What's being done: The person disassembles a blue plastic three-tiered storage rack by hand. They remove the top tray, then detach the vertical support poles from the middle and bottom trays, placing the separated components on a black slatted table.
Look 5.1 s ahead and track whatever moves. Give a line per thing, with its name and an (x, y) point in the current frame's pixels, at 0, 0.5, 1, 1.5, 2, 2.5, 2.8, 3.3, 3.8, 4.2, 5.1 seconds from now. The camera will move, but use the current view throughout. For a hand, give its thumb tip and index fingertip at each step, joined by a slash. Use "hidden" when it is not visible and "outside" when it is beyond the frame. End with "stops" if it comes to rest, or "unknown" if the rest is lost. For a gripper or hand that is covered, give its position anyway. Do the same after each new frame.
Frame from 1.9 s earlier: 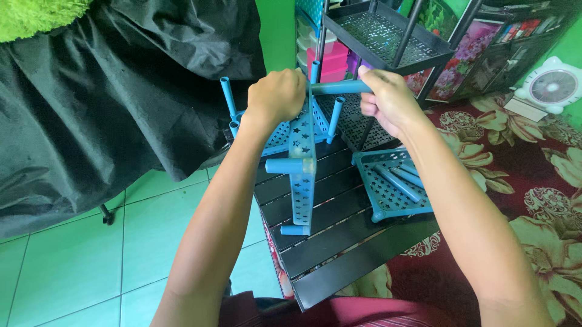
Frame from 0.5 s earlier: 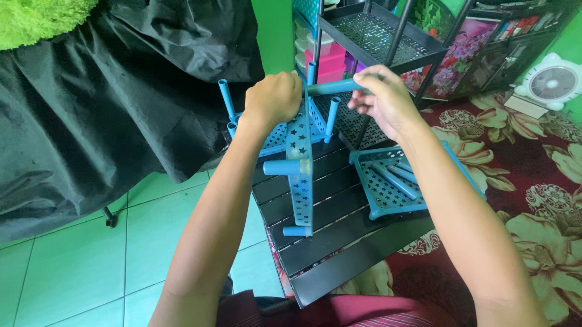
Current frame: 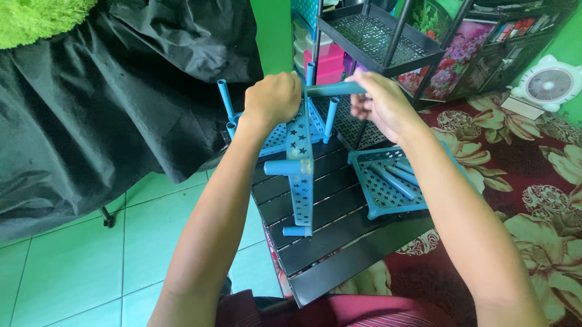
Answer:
long blue plastic pole: (342, 89) (343, 92) (343, 92) (343, 93) (346, 93) (351, 93) (413, 151) (415, 177) (419, 185) stops
left hand: (295, 83)/(291, 91) (296, 86)/(293, 93) (297, 85)/(293, 93) (296, 85)/(294, 93) (298, 83)/(293, 91) (298, 83)/(294, 89) (295, 83)/(290, 91) (294, 81)/(288, 85) (300, 78)/(267, 97) (292, 90)/(266, 111) (293, 148)/(270, 166)
right hand: (360, 75)/(352, 85) (361, 73)/(359, 91) (360, 79)/(357, 91) (362, 85)/(357, 87) (364, 88)/(355, 87) (370, 92)/(363, 85) (427, 156)/(425, 147) (421, 184)/(426, 175) (370, 204)/(368, 196) (330, 214)/(331, 202) (354, 128)/(328, 136)

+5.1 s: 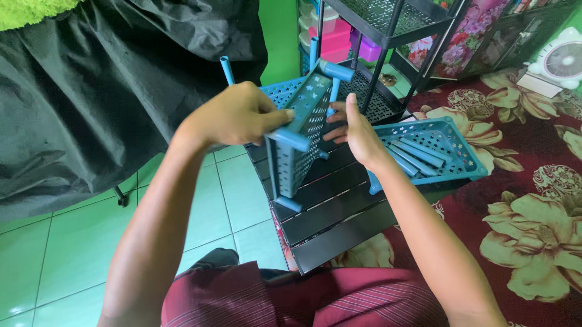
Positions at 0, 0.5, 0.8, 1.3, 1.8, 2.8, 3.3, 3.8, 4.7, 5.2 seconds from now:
blue perforated plastic tray: (300, 132) (319, 129) (320, 125) (321, 121) (320, 127) stops
short blue plastic leg: (337, 71) (336, 58) (337, 54) (341, 54) (336, 57) stops
left hand: (290, 114)/(269, 134) (327, 99)/(313, 127) (312, 59)/(300, 68) (322, 47)/(327, 57) (320, 53)/(325, 56) (320, 54)/(327, 58) (318, 52)/(325, 58) (318, 51)/(329, 56) (317, 49)/(328, 57) (319, 50)/(327, 60)
right hand: (355, 97)/(329, 107) (340, 97)/(326, 97) (344, 89)/(335, 89) (350, 36)/(343, 61) (339, 30)/(344, 49) (342, 43)/(344, 62) (340, 51)/(339, 55) (346, 46)/(343, 64) (343, 47)/(340, 58) (346, 50)/(341, 54)

